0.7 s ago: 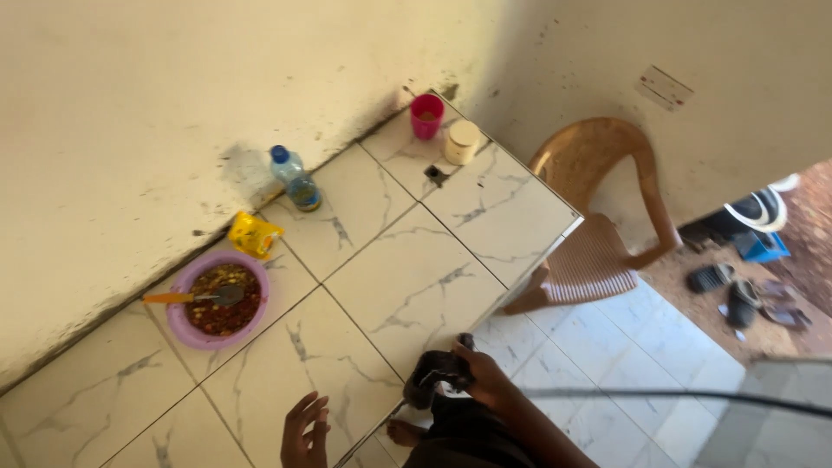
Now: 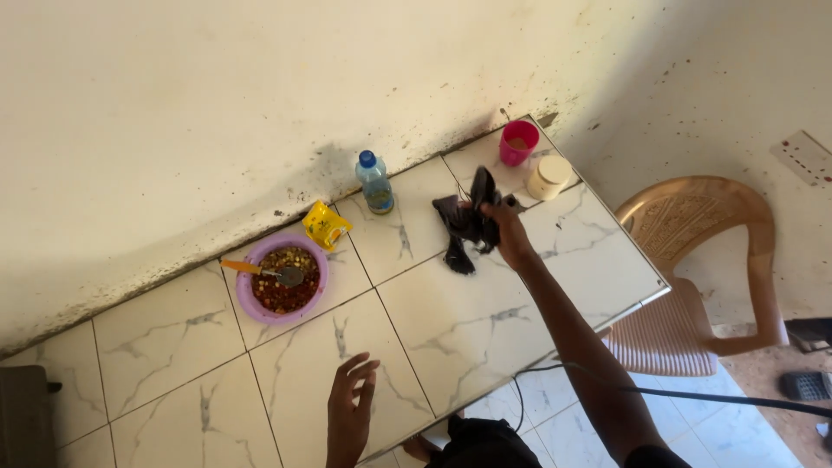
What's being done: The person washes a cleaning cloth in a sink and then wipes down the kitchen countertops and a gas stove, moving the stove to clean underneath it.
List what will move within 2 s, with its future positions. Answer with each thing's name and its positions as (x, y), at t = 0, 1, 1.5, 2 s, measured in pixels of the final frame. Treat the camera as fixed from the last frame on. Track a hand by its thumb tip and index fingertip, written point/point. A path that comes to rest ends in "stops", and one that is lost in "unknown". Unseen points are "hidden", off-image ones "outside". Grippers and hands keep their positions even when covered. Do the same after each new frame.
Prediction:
black cleaning cloth: (468, 224) (425, 203) (413, 209) (417, 227)
clear plastic bottle with blue cap: (374, 183) (358, 177) (363, 170) (380, 180)
left hand: (368, 376)/(378, 364) (379, 177)/(350, 165) (379, 165)/(354, 157) (391, 169)/(372, 165)
right hand: (484, 210)/(476, 201) (408, 206)/(417, 181) (399, 217)/(397, 191) (398, 231)/(411, 210)

